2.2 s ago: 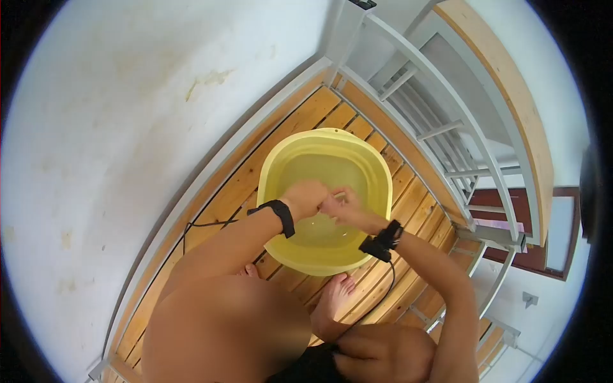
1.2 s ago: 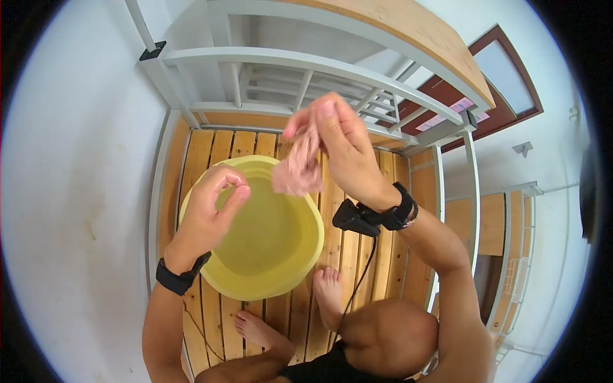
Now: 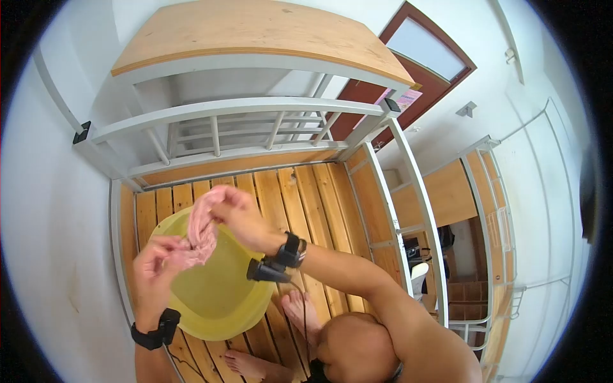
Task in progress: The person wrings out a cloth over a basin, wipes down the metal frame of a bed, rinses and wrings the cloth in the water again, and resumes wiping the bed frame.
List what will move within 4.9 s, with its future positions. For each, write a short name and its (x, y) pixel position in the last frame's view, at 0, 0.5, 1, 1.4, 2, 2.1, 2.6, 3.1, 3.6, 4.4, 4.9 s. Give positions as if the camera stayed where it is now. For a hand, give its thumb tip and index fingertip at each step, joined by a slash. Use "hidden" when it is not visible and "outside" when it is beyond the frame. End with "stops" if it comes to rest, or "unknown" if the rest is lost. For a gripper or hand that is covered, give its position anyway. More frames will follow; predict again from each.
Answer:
pink cloth: (201, 230) (201, 211) (164, 228) (176, 229) (157, 242) (180, 232) (178, 192) (125, 139) (136, 139) (189, 118) (125, 133)
left hand: (180, 254)/(175, 258) (171, 231)/(163, 233) (154, 226)/(154, 224) (147, 221)/(154, 224) (138, 225)/(131, 221) (127, 217)/(127, 217) (120, 204)/(120, 203) (140, 235)/(142, 229) (150, 231)/(154, 222) (164, 223)/(166, 215) (206, 209)/(207, 202)
right hand: (211, 208)/(207, 202) (206, 177)/(196, 175) (175, 219)/(166, 220) (192, 217)/(182, 210) (188, 218)/(191, 215) (199, 191)/(182, 200) (193, 210)/(185, 191) (117, 141)/(113, 128) (130, 133)/(128, 122) (176, 123)/(174, 114) (101, 145)/(106, 144)

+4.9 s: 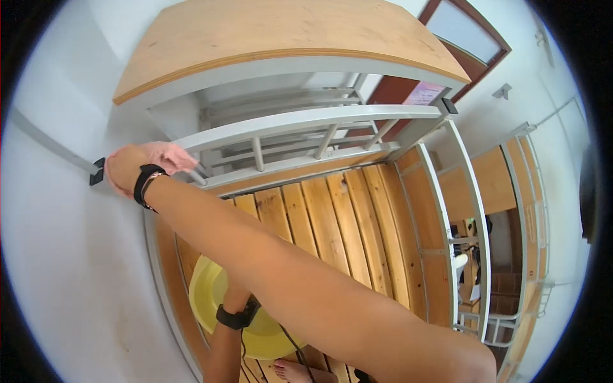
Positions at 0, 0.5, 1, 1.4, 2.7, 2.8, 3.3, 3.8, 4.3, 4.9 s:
pink cloth: (148, 163) (273, 133) (421, 117) (351, 119) (455, 164) (481, 152) (439, 127) (447, 133) (425, 130) (409, 128)
left hand: (258, 247)/(257, 239) (242, 238)/(243, 237) (258, 241)/(258, 239) (245, 245)/(246, 242) (286, 247)/(287, 248) (286, 248)/(287, 249) (289, 250)/(290, 250) (282, 248)/(284, 249) (284, 249)/(287, 250) (284, 255)/(287, 256)
right hand: (123, 181)/(129, 179) (255, 135)/(253, 118) (415, 118)/(422, 100) (326, 107)/(331, 116) (480, 147)/(482, 143) (497, 139)/(496, 137) (433, 102)/(434, 99) (461, 111)/(460, 102) (439, 114)/(431, 102) (417, 119)/(409, 105)

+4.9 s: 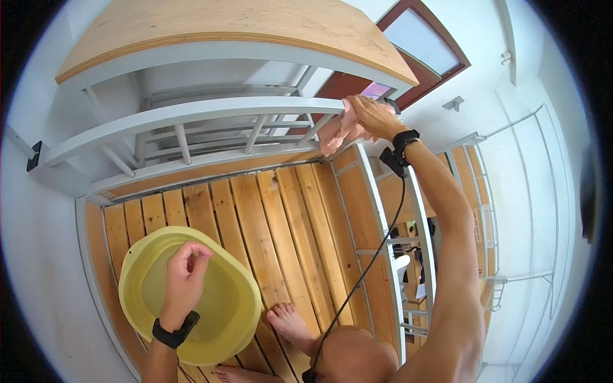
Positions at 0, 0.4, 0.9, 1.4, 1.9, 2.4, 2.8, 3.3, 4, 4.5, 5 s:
pink cloth: (347, 124) (235, 129) (84, 168) (86, 169) (318, 130) (352, 132) (208, 139) (68, 165) (229, 133) (307, 134) (263, 171)
left hand: (204, 253)/(208, 255) (311, 291)/(313, 271) (238, 299)/(238, 276) (228, 308)/(234, 287) (331, 317)/(332, 305) (322, 325)/(324, 315) (312, 341)/(313, 334) (260, 344)/(261, 339) (309, 353)/(299, 351) (305, 351)/(298, 350) (295, 361)/(287, 359)
right hand: (356, 116)/(350, 101) (229, 115)/(218, 100) (70, 160)/(71, 151) (85, 156)/(74, 143) (340, 117)/(336, 98) (366, 118)/(357, 102) (196, 137)/(191, 115) (52, 169)/(42, 156) (243, 120)/(227, 96) (325, 134)/(324, 114) (269, 171)/(265, 154)

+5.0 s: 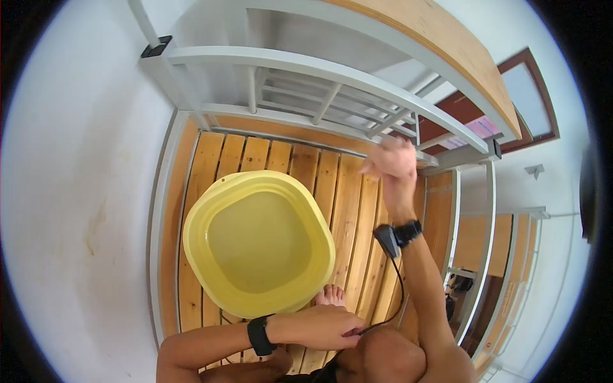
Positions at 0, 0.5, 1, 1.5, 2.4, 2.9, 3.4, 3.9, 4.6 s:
pink cloth: (391, 158) (341, 122) (351, 133) (357, 132) (358, 132) (401, 170) (385, 142) (405, 149) (407, 152)
left hand: (355, 340)/(345, 337) (359, 322)/(344, 318) (361, 322)/(348, 319) (367, 317)/(359, 309) (359, 317)/(349, 309) (359, 322)/(351, 318) (365, 305)/(357, 300) (373, 301)/(364, 295) (367, 314)/(361, 308)
right hand: (398, 159)/(397, 144) (324, 136)/(324, 130) (338, 147)/(339, 137) (355, 152)/(356, 146) (352, 149)/(354, 142) (407, 176)/(412, 168) (372, 144)/(378, 129) (399, 161)/(398, 148) (407, 162)/(410, 150)

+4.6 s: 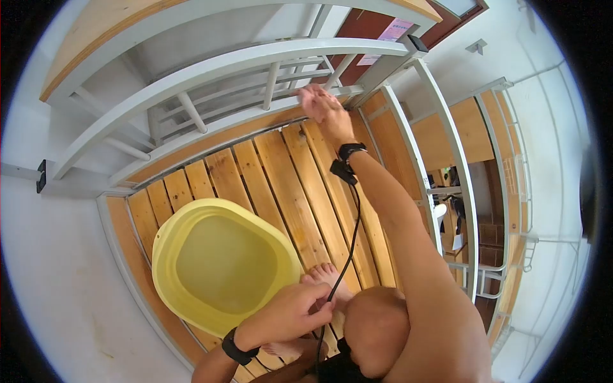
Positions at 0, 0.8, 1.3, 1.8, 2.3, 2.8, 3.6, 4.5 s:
pink cloth: (314, 100) (336, 91) (335, 93) (350, 87) (359, 106) (281, 110) (311, 140) (109, 175)
left hand: (331, 308)/(324, 302) (330, 269)/(327, 269) (329, 276)/(324, 277) (328, 274)/(320, 279) (320, 295)/(314, 295) (321, 308)/(316, 306) (345, 319)/(338, 316) (298, 327)/(290, 323)
right hand: (320, 109)/(316, 95) (341, 101)/(336, 84) (337, 91)/(328, 82) (344, 85)/(346, 81) (365, 93)/(364, 87) (273, 109)/(277, 97) (325, 137)/(322, 125) (121, 184)/(107, 183)

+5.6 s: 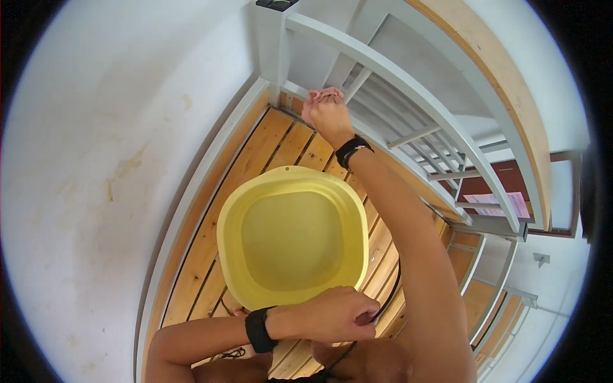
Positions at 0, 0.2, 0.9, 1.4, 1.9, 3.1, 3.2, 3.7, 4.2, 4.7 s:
pink cloth: (321, 101) (322, 101) (300, 84) (340, 119) (369, 134) (369, 126) (387, 141) (420, 190) (424, 215) (421, 232)
left hand: (371, 329)/(358, 322) (366, 330)/(350, 324) (351, 300)/(331, 300) (360, 341)/(348, 333) (352, 355)/(342, 345) (361, 341)/(348, 333) (367, 345)/(355, 336) (364, 353)/(355, 345) (367, 355)/(358, 346) (404, 228)/(399, 212)
right hand: (315, 108)/(319, 102) (316, 108)/(320, 101) (286, 97)/(289, 90) (352, 126)/(348, 103) (359, 146)/(364, 123) (363, 132)/(369, 114) (386, 147)/(386, 127) (417, 209)/(422, 184) (460, 227)/(443, 198) (436, 239)/(420, 212)

